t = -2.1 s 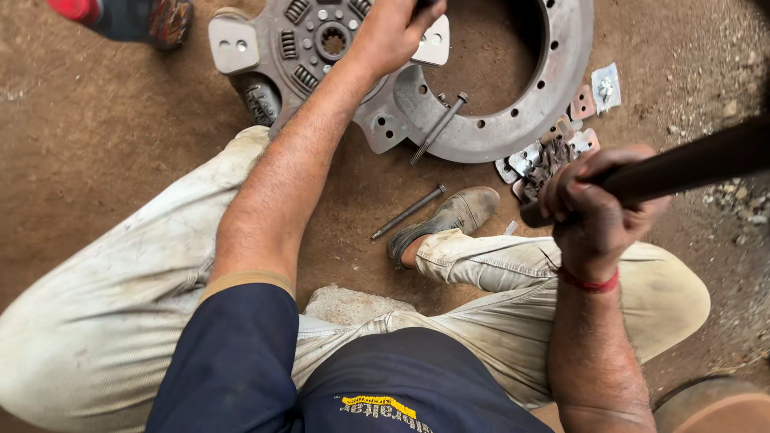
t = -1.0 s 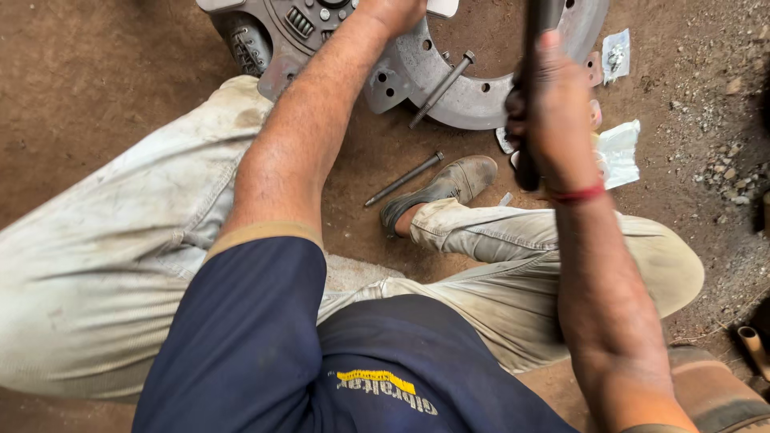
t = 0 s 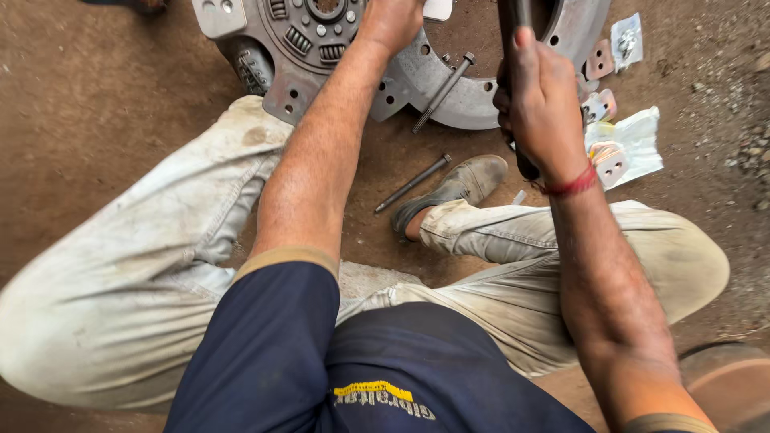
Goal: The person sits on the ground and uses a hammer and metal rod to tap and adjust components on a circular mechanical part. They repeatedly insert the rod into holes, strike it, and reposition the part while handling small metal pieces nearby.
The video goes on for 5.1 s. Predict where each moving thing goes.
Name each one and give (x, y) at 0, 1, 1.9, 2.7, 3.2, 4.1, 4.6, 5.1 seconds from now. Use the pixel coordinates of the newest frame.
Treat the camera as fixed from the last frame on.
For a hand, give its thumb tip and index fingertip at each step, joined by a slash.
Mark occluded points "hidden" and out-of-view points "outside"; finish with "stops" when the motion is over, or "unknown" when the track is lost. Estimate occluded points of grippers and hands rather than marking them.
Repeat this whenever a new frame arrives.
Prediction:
hammer: (517, 24) (519, 26) (491, 42) (444, 35) (558, 61) (527, 114) stops
short metal punch rod: hidden outside (464, 195) (443, 180) (481, 130) (489, 103) (511, 121) (511, 121)
star-shaped clutch disc: (325, 12) (325, 12) (325, 12) (325, 12) (325, 12) (325, 12) (336, 28) (331, 19)
right hand: (517, 38)/(504, 87) (527, 56)/(512, 95) (483, 42)/(482, 70) (431, 32)/(449, 58) (541, 72)/(553, 85) (476, 78)/(487, 66) (425, 51)/(413, 66) (456, 79)/(465, 72)

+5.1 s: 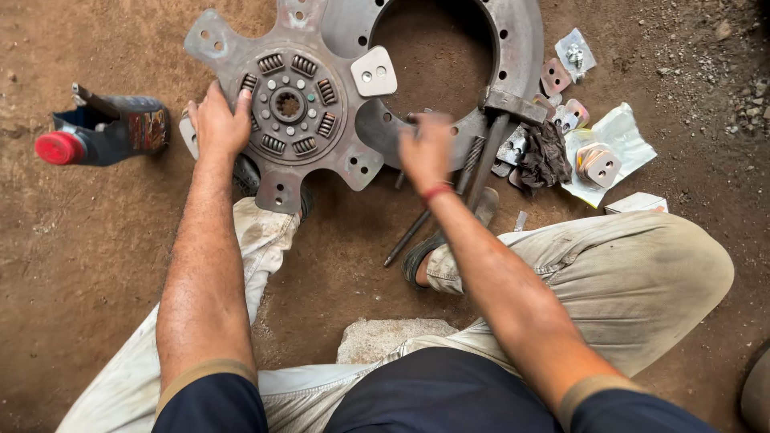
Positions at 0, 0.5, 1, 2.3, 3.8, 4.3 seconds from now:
star-shaped clutch disc: (288, 105) (284, 105) (288, 108) (339, 129) (396, 157) (384, 135)
left hand: (244, 92)/(213, 83) (242, 95)/(209, 84) (243, 102)/(208, 88) (309, 142)/(307, 133) (258, 124)/(285, 130) (216, 140)/(291, 152)
right hand: (404, 131)/(412, 123) (450, 156)/(448, 128) (450, 145)/(459, 119) (375, 138)/(368, 153) (480, 194)/(499, 184) (498, 174)/(498, 166)

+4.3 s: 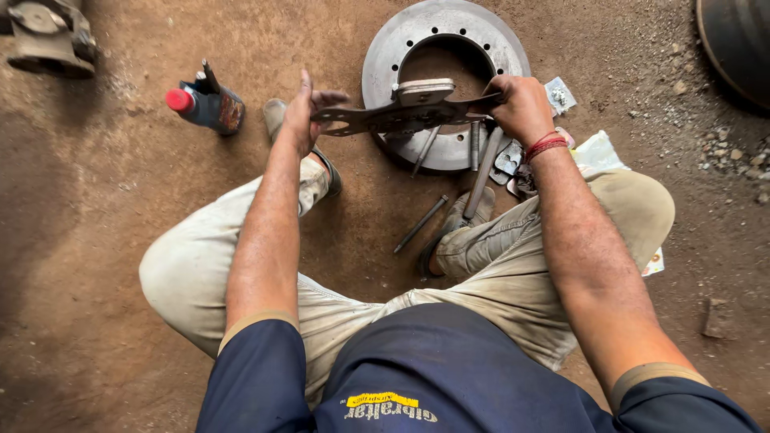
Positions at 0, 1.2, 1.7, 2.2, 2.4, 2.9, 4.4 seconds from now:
star-shaped clutch disc: (409, 118) (414, 99) (414, 95) (400, 84) (396, 87) (403, 99) (348, 107)
left hand: (300, 71)/(343, 98) (338, 135)/(328, 92) (343, 131)/(326, 82) (343, 126)/(319, 76) (340, 125)/(317, 79) (323, 108)/(323, 100) (269, 99)/(265, 98)
right hand: (488, 101)/(488, 93) (478, 97)/(492, 86) (488, 99)/(489, 80) (465, 87)/(480, 77) (461, 88)/(480, 76) (476, 98)/(488, 91) (420, 98)/(417, 109)

